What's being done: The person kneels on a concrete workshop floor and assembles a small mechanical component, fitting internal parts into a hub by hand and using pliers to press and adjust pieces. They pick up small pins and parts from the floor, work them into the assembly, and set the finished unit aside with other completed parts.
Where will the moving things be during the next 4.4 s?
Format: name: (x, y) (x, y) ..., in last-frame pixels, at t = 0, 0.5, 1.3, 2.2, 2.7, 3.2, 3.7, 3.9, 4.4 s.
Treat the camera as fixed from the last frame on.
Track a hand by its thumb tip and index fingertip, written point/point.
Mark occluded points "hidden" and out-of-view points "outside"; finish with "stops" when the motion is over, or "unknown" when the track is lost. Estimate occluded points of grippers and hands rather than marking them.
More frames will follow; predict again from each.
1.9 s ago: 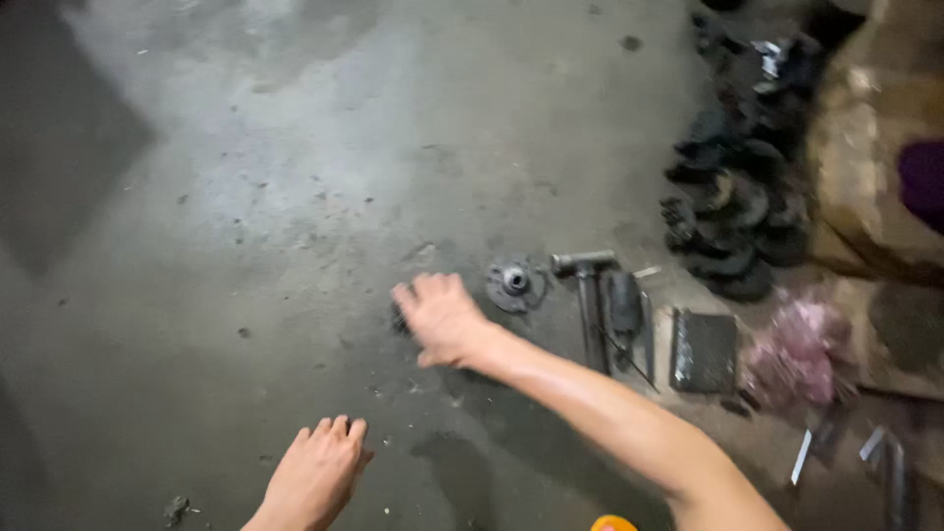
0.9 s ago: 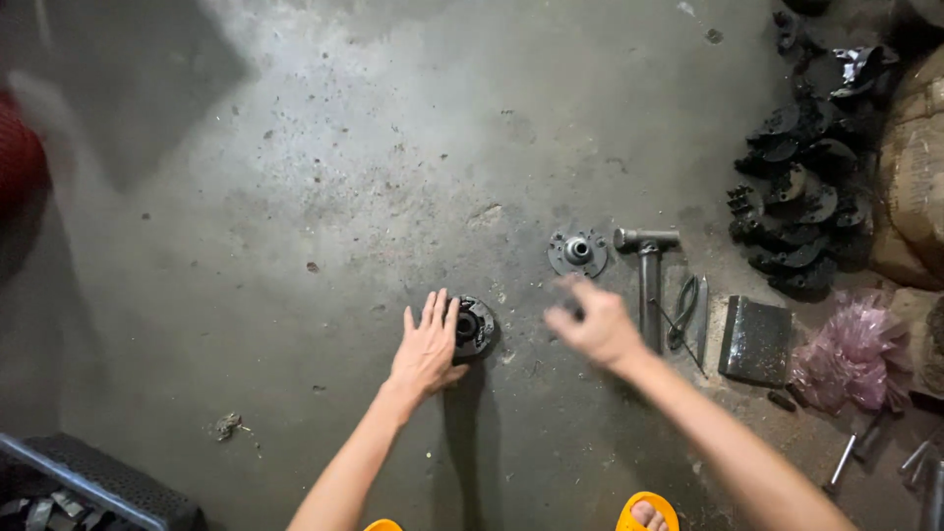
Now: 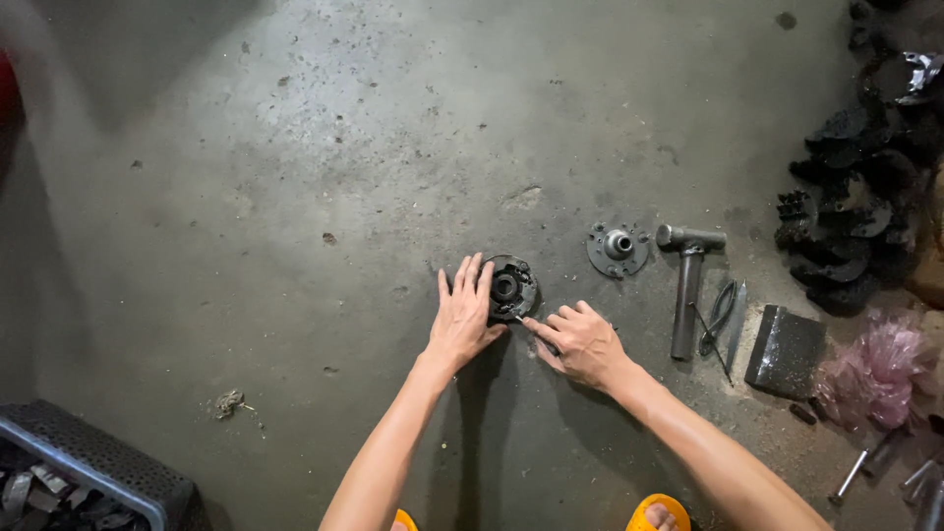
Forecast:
round centrifugal clutch assembly: (506, 288) (512, 292) (505, 281) (517, 297) (532, 307) (541, 297) (546, 300) (552, 294) (539, 290)
pick tool with thick dark handle: (546, 341) (558, 347) (571, 316) (603, 323) (585, 345) (632, 348) (634, 326) (619, 328) (584, 332)
left hand: (502, 333)/(487, 263) (523, 330)/(501, 271) (506, 315)/(510, 308) (537, 310)/(492, 256) (537, 347)/(513, 268) (535, 344)/(531, 276) (552, 337)/(536, 281) (555, 332)/(540, 280) (543, 331)/(543, 308)
right hand: (538, 345)/(528, 320) (556, 350)/(529, 329) (558, 316)/(560, 309) (582, 317)/(585, 302) (573, 340)/(573, 325) (569, 355)/(564, 334) (583, 358)/(562, 331) (580, 355)/(567, 337) (571, 329)/(569, 331)

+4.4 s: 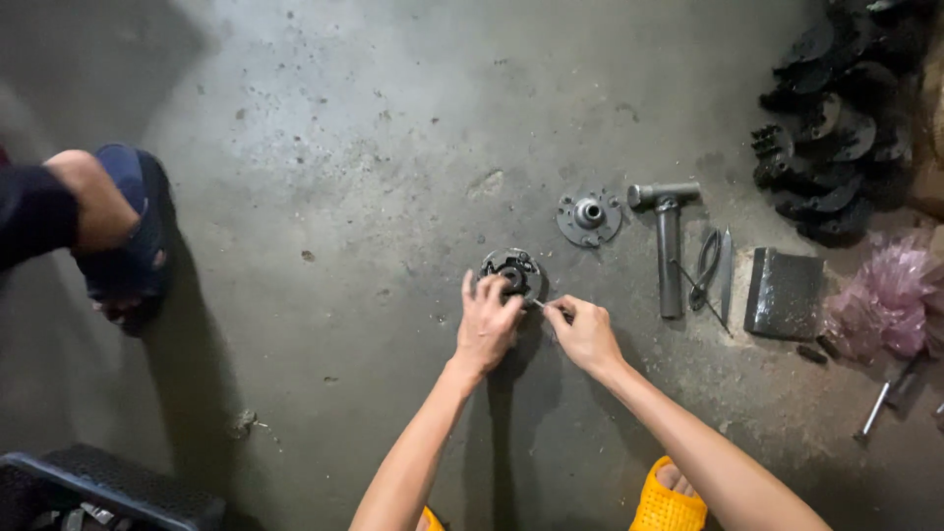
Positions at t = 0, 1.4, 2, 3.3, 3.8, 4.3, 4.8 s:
pick tool with thick dark handle: (562, 313) (606, 331) (595, 285) (610, 315) stops
long thin metal file: (726, 276) (726, 276) (726, 276) (725, 283) (761, 254) (549, 304) (579, 347)
left hand: (522, 317)/(516, 295) (516, 328)/(486, 257) (517, 324)/(492, 271) (464, 250)/(461, 247) (520, 325)/(497, 254) (521, 330)/(478, 257) (515, 330)/(478, 263)
right hand: (548, 311)/(548, 314) (537, 334)/(530, 317) (555, 330)/(530, 314) (723, 276)/(735, 277) (763, 240)/(779, 251) (565, 320)/(558, 301) (533, 322)/(529, 317)

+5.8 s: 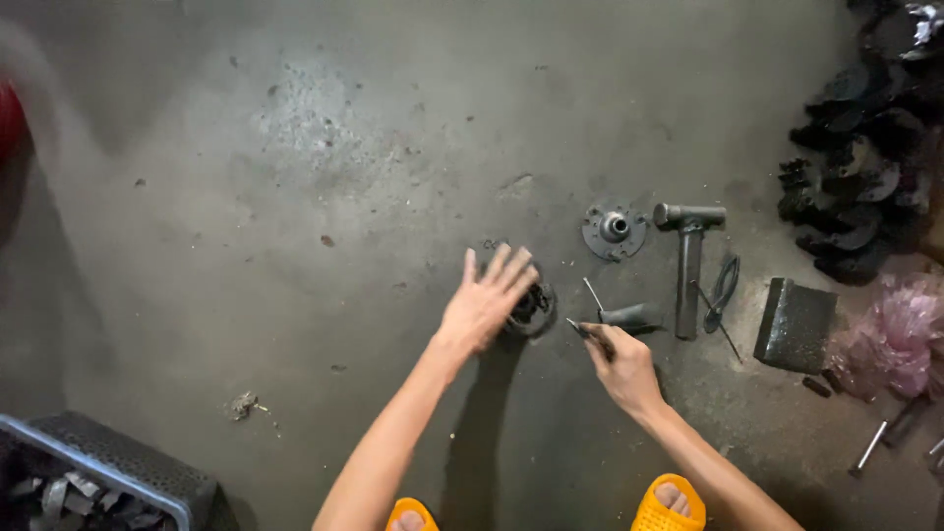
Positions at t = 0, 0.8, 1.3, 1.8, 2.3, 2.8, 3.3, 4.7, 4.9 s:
round centrifugal clutch assembly: (527, 307) (523, 288) (524, 286) (509, 302) (509, 302) (519, 297) (516, 298) (465, 256) (472, 265)
gray metal hub plate: (612, 230) (612, 230) (612, 230) (612, 230) (612, 230) (612, 230) (612, 230) (589, 242) (515, 350)
long thin metal file: (596, 339) (555, 311) (557, 313) (549, 334) (531, 327) (544, 324) (539, 327) (678, 294) (678, 294)
left hand: (487, 319)/(530, 266) (539, 318)/(496, 261) (538, 321)/(502, 258) (512, 351)/(488, 271) (518, 341)/(487, 273) (523, 337)/(499, 266) (521, 326)/(491, 272) (477, 291)/(444, 228) (478, 303)/(453, 235)
right hand: (588, 342)/(587, 326) (560, 322)/(551, 312) (558, 318)/(555, 305) (549, 339)/(547, 327) (537, 341)/(537, 329) (544, 327)/(538, 316) (536, 333)/(531, 321) (593, 251)/(605, 237) (532, 362)/(530, 349)

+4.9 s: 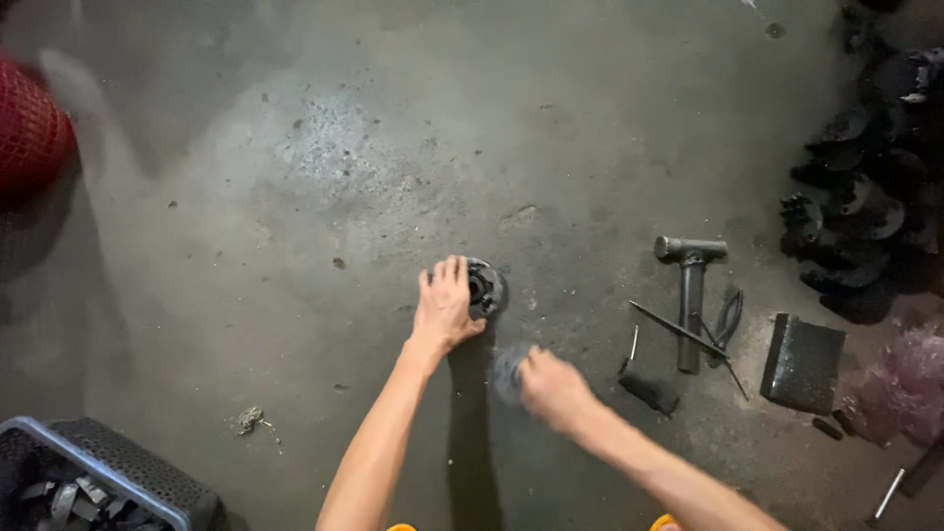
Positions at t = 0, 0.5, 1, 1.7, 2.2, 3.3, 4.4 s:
curved clutch shoe: hidden hidden hidden hidden hidden (490, 305) (560, 346)
small metal spring: hidden hidden hidden hidden (520, 289) hidden (521, 249)
left hand: (481, 325)/(459, 258) (475, 336)/(458, 269) (480, 332)/(453, 272) (486, 330)/(451, 274) (481, 326)/(449, 265) (497, 309)/(491, 306) (526, 369)/(512, 347)
right hand: (532, 388)/(530, 374) (501, 280)/(519, 270) (475, 288)/(496, 281) (508, 322)/(500, 299) (511, 306)/(517, 283) (523, 298)/(524, 287) (559, 366)/(559, 325)

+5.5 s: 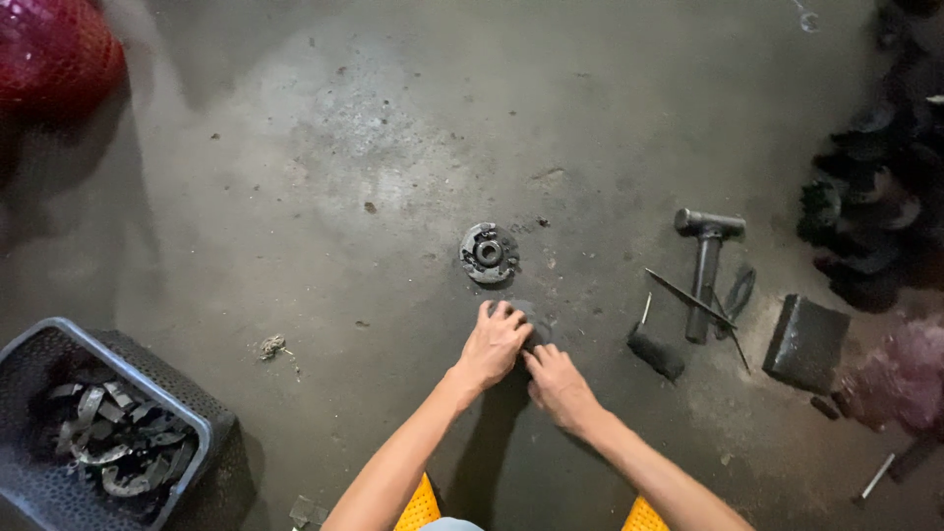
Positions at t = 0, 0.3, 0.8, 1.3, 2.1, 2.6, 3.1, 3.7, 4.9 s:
round centrifugal clutch assembly: (488, 252) (486, 255) (487, 271) (484, 270) (485, 271) (496, 258) (495, 263) (481, 265) (481, 265)
curved clutch shoe: hidden hidden hidden hidden hidden hidden hidden (522, 270) (555, 338)
small metal spring: hidden hidden hidden hidden (513, 238) (510, 232) (534, 227) (563, 221) (549, 220)
left hand: (518, 344)/(525, 329) (513, 277)/(454, 234) (464, 308)/(476, 233) (480, 291)/(458, 247) (466, 255)/(457, 259) (487, 270)/(487, 259) (491, 278)/(486, 259) (520, 261)/(517, 260) (526, 340)/(514, 322)
right hand: (538, 385)/(526, 354) (529, 360)/(530, 335) (543, 334)/(543, 320) (487, 258)/(507, 244) (509, 246)/(531, 235) (522, 273)/(504, 256) (516, 267)/(501, 246) (562, 227)/(561, 216) (566, 357)/(547, 321)

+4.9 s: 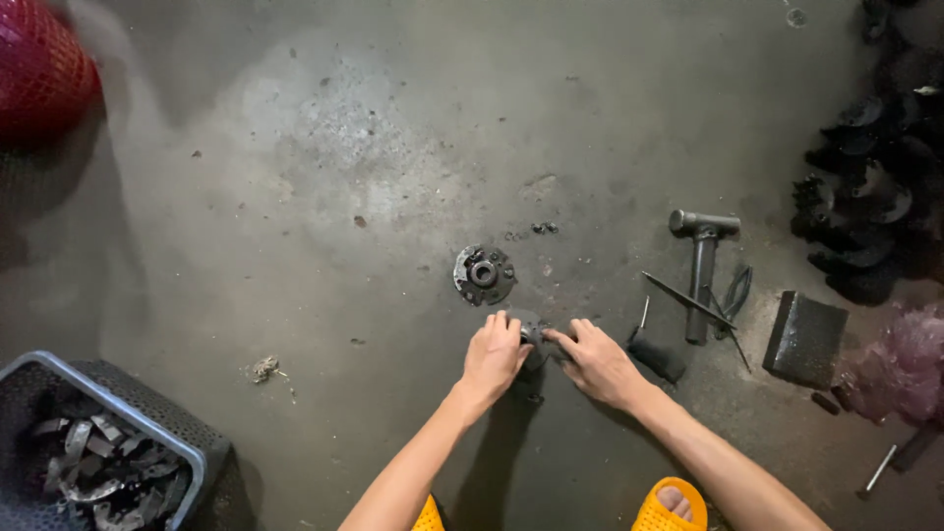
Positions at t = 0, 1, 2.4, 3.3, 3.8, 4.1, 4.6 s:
round centrifugal clutch assembly: (482, 274) (478, 281) (471, 278) (473, 271) (472, 270) (465, 263) (448, 257)
curved clutch shoe: (462, 274) (458, 275) (451, 285) (454, 279) (453, 277) (447, 268) (510, 251)
small metal spring: hidden hidden (487, 240) hidden hidden (501, 244) (521, 235)
left hand: (527, 349)/(515, 332) (475, 303)/(463, 302) (459, 311)/(461, 299) (462, 306)/(462, 298) (463, 301)/(462, 298) (477, 296)/(466, 265) (508, 248)/(513, 247)
right hand: (569, 366)/(548, 331) (504, 292)/(501, 273) (482, 248)/(504, 243) (511, 281)/(499, 264) (500, 284)/(497, 264) (493, 257)/(499, 244) (528, 230)/(522, 231)

